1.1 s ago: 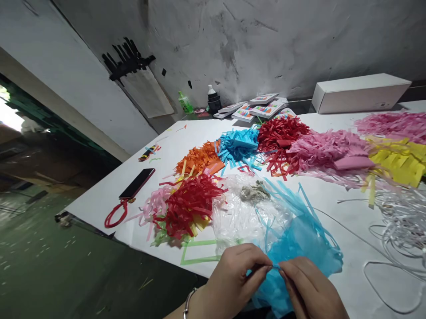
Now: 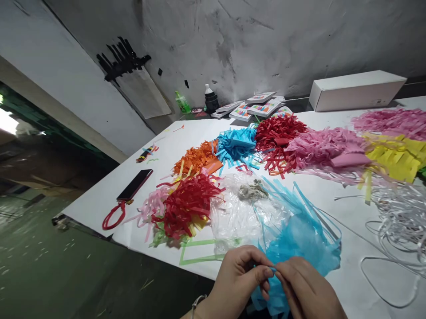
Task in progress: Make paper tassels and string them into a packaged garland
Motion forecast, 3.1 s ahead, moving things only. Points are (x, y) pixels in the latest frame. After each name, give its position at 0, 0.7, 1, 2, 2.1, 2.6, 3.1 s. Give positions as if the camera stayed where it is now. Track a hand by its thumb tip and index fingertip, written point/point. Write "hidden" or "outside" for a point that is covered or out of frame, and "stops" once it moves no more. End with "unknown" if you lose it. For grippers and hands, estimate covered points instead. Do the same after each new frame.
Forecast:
right hand: (283, 279)/(273, 276) (285, 277)/(278, 278) (285, 278)/(276, 272) (285, 277)/(279, 278) (285, 276)/(279, 278) (290, 281)/(279, 267) (290, 280)/(278, 273)

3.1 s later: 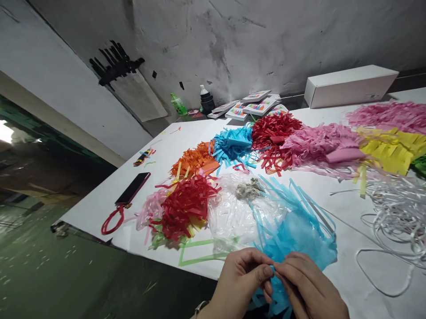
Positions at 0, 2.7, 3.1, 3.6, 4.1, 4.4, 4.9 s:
light blue paper tassel: (275, 289) (182, 193) stops
blue fringed tissue sheet: (300, 230) (291, 238) (320, 251) (353, 260) (330, 262) (340, 258) (327, 250)
right hand: (286, 275)/(274, 269) (307, 258)/(303, 232) (347, 274)/(331, 246) (374, 287)/(345, 263) (366, 303)/(342, 285) (364, 295)/(343, 280) (341, 255)/(339, 248)

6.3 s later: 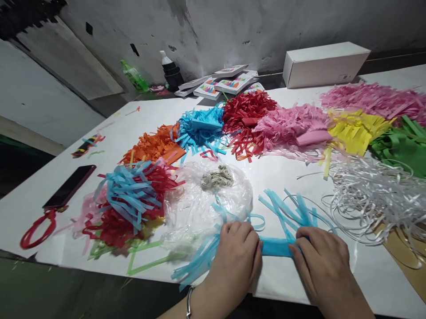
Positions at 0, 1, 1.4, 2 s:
blue fringed tissue sheet: (275, 247) (273, 260) (273, 258) (269, 262)
left hand: (258, 242)/(259, 250) (259, 258)/(263, 265) (256, 254)/(257, 262) (261, 260)/(266, 266)
right hand: (297, 244)/(295, 250) (297, 267)/(282, 264) (293, 251)/(292, 257) (279, 262)/(271, 267)

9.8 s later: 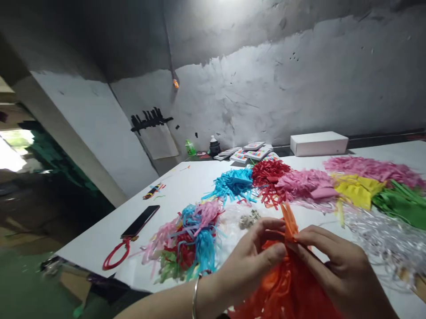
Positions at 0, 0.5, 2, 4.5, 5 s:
stack of orange fringed tissue: (285, 275) (310, 291) (301, 288) (211, 191) (211, 191)
orange fringed tissue sheet: hidden hidden hidden (285, 224) (322, 258)
left hand: (288, 244)/(285, 226) (313, 266)/(307, 256) (302, 278)/(310, 272) (279, 236)/(286, 234) (320, 253)/(306, 246)
right hand: (295, 244)/(291, 246) (316, 261)/(310, 254) (322, 268)/(309, 263) unknown

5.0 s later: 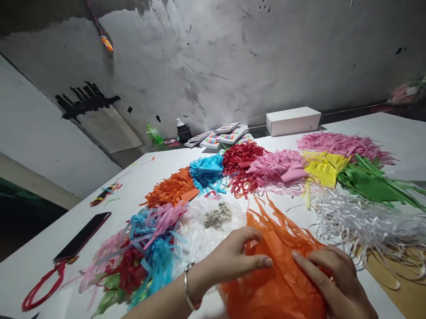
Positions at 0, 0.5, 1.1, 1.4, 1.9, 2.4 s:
orange fringed tissue sheet: (280, 270) (297, 268) (276, 271) (271, 270) stops
left hand: (276, 268)/(266, 251) (307, 279)/(329, 301) (225, 265)/(231, 248) (275, 313)/(280, 301) (266, 303)/(271, 300) (261, 292)/(266, 298)
right hand: (313, 277)/(298, 253) (326, 257)/(308, 239) (299, 302)/(279, 281) (297, 311)/(284, 290) (304, 303)/(292, 299) (306, 306)/(293, 300)

